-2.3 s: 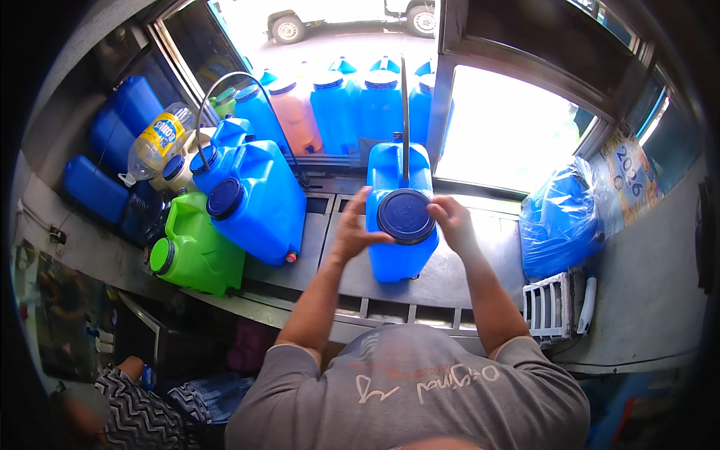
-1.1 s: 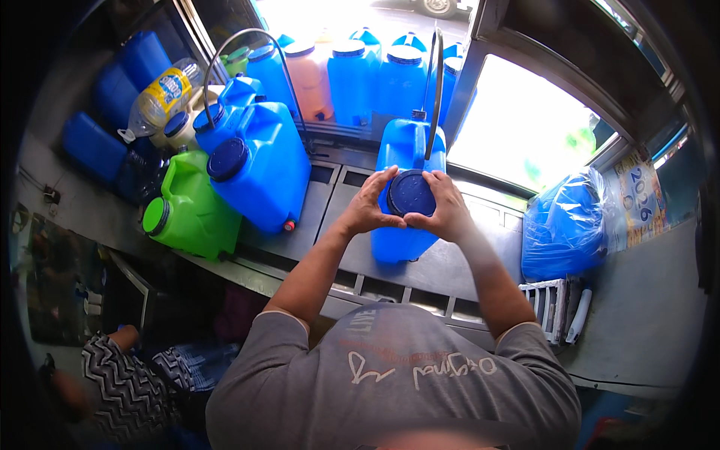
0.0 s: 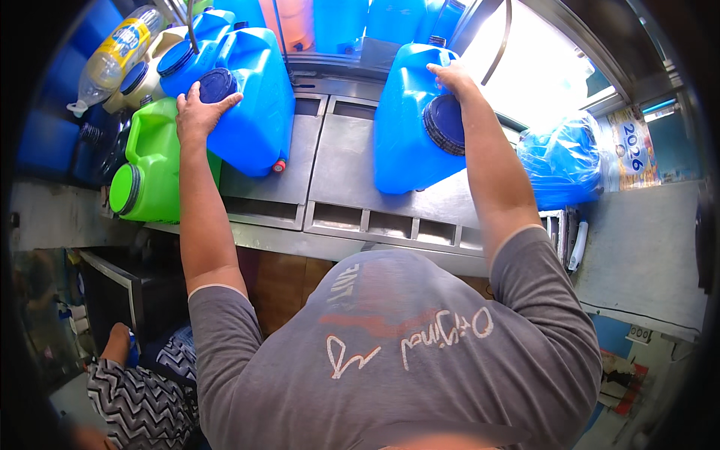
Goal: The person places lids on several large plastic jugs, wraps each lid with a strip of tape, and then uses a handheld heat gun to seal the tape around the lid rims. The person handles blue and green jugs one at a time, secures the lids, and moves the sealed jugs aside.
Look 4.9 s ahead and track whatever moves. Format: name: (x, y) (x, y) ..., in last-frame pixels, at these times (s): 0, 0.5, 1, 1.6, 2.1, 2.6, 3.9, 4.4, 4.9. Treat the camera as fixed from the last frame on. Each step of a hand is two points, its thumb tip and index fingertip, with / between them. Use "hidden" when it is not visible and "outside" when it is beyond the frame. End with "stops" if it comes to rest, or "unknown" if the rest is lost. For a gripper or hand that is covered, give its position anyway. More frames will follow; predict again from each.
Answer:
blue plastic jug: (416, 118) (416, 134) (431, 160) (427, 164) (364, 148) (256, 131) (224, 130) (224, 129) (251, 119)
dark blue round lid: (449, 124) (469, 152) (494, 176) (498, 172) (433, 151) (269, 147) (213, 133) (209, 131) (186, 135)
blue plastic jug with red tap: (250, 101) (277, 102) (320, 90) (366, 68) (376, 63) (376, 63) (376, 63) (376, 63) (377, 73)
dark blue round lid: (216, 87) (238, 117) (293, 76) (367, 50) (396, 47) stops
green plastic jug: (155, 163) (155, 163) (155, 163) (155, 163) (176, 154) (177, 161) (167, 171) (174, 168) (260, 166)
left hand: (238, 96)/(194, 83) (246, 144)/(218, 98) (289, 107)/(272, 61) (390, 74)/(338, 40) (187, 112)/(148, 110) (155, 109)/(142, 110) (163, 120)/(146, 118) (163, 113)/(154, 120) (251, 120)/(246, 75)
right hand: (427, 66)/(445, 66) (430, 93)/(435, 77) (426, 140)/(410, 111) (431, 159)/(410, 126) (369, 140)/(351, 114) (241, 93)/(254, 83) (219, 77)/(226, 81) (217, 86)/(242, 71) (379, 67)/(413, 29)

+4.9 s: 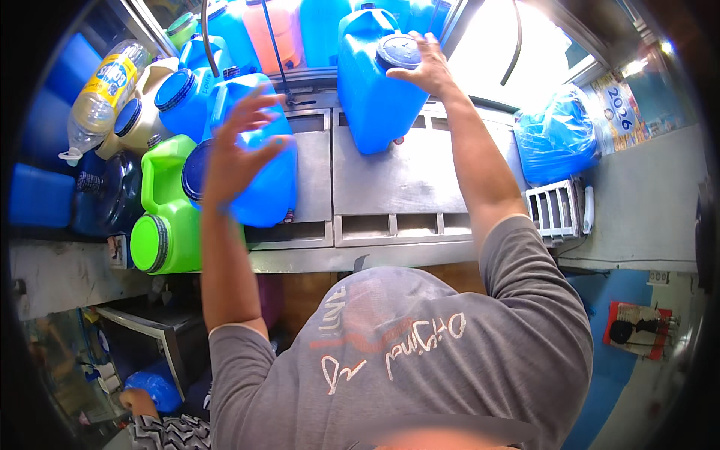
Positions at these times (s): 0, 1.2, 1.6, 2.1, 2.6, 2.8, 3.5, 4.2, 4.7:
blue plastic jug with red tap: (380, 81) (449, 118) (425, 125) (352, 171) (366, 165) (367, 171) (437, 134) (449, 123) (450, 132)
dark blue round lid: (399, 52) (459, 126) (428, 117) (345, 88) (320, 75) (291, 89) (456, 155) (480, 148) (522, 117)
left hand: (281, 145)/(265, 97) (455, 164)/(418, 100) (425, 148)/(403, 103) (339, 72)/(324, 66) (307, 61)/(298, 60) (281, 78)/(269, 79) (465, 225)/(457, 172) (472, 196)/(452, 132) (475, 193)/(458, 134)
right hand: (386, 75)/(411, 34) (467, 177)/(467, 140) (478, 82)/(464, 78) (456, 211)/(447, 199) (453, 174)/(436, 155) (455, 170)/(441, 144) (464, 105)/(470, 85) (485, 184)/(473, 155) (512, 128)/(514, 108)

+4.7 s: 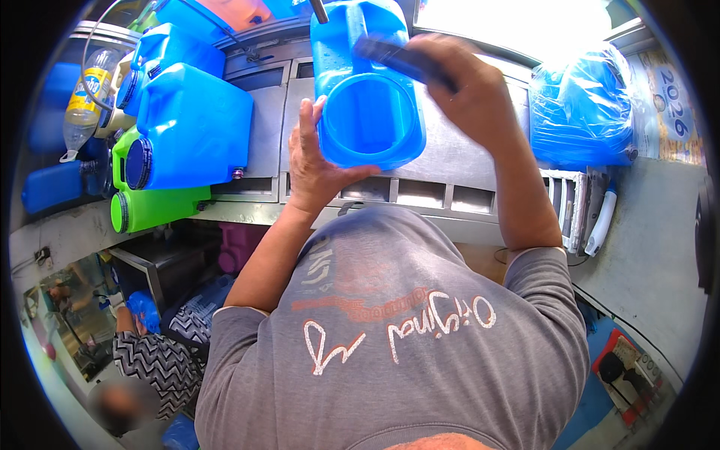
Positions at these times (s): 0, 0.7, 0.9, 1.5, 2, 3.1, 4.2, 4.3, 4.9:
blue plastic jug with red tap: (366, 88) (366, 62) (367, 60) (353, 83) (365, 63) (367, 94) (372, 84) (374, 89) (371, 92)
dark blue round lid: (405, 63) (435, 133) stops
left hand: (377, 172)/(306, 104) (347, 177)/(308, 82) (347, 180)/(304, 84) (347, 166)/(310, 70) (357, 143)/(318, 62) (348, 116)/(321, 59) (341, 110)/(278, 72) (351, 114)/(289, 72) (358, 116)/(291, 72)
right hand: (425, 80)/(413, 47) (406, 66)/(413, 65) (410, 49)/(418, 54) (396, 21)/(389, 29) (424, 103)/(412, 91) (460, 245)/(463, 249) (548, 244)/(553, 240) (552, 244)/(555, 248) (544, 232)/(549, 233)

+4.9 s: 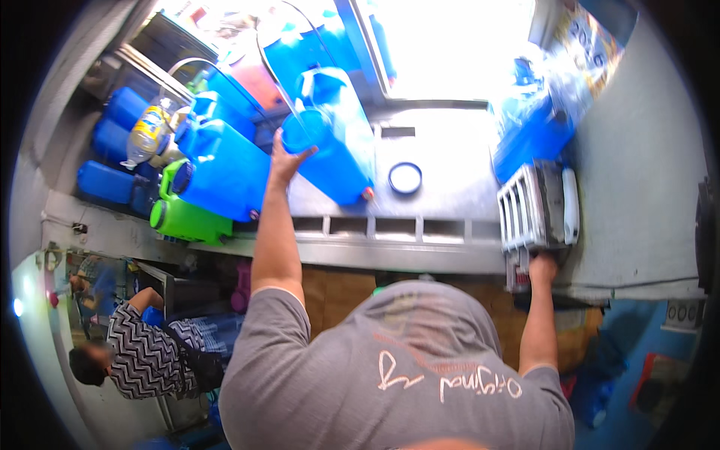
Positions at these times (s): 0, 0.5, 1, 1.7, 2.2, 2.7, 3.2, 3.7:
purple sealing strip: hidden hidden hidden hidden (534, 257) (538, 258) (507, 249) (415, 226)
left hand: (318, 149)/(282, 126) (331, 176)/(291, 170) (385, 223)/(374, 202) (471, 231)/(476, 209) (476, 234)/(480, 213) (496, 244)/(504, 221) (503, 251)/(507, 247) (409, 228)/(409, 224)
right hand: (532, 258)/(538, 257) (534, 257)/(540, 258) (540, 256)/(542, 256) (542, 256)/(546, 254) (535, 253)/(542, 257) (547, 256)/(547, 259) (529, 263)/(515, 260) (534, 256)/(538, 249)

